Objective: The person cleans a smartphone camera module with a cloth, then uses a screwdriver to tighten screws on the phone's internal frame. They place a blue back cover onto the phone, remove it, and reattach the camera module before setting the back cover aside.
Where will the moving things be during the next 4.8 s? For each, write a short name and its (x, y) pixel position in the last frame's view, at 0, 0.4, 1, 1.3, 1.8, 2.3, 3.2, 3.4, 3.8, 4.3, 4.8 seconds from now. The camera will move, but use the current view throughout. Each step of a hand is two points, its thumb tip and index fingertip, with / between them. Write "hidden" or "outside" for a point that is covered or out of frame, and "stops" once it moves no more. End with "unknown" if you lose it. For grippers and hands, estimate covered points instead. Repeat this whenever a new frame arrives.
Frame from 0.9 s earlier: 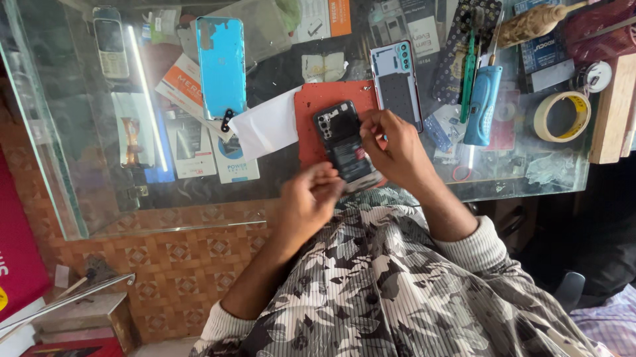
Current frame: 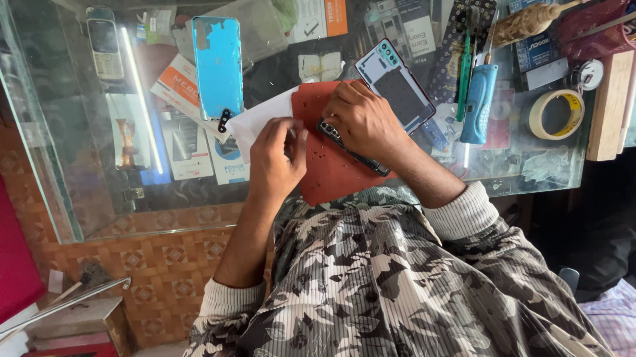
opened black smartphone body: (354, 149) (354, 149) (356, 135) (359, 140) stops
silver-blue phone frame with black pad and camera holes: (396, 85) (396, 87) (395, 82) (393, 74) (396, 75) (396, 75) (396, 75) (396, 75) (394, 75) (422, 78) (376, 137)
red work mat: (340, 143) (340, 146) (350, 140) (355, 137) (351, 141) stops
left hand: (304, 131)/(298, 127) (308, 135)/(310, 107) (333, 158)/(324, 97) (338, 164)/(322, 121) (313, 147)/(312, 135) (310, 139)/(314, 131) unknown
right hand: (327, 120)/(331, 116) (338, 116)/(334, 112) (352, 165)/(362, 118) (388, 118)/(385, 101) (326, 154)/(330, 148) (328, 151)/(332, 148) (332, 150)/(338, 144) (332, 150)/(337, 144) (396, 102)/(425, 56) (434, 96)/(428, 80) (402, 153)/(379, 127)

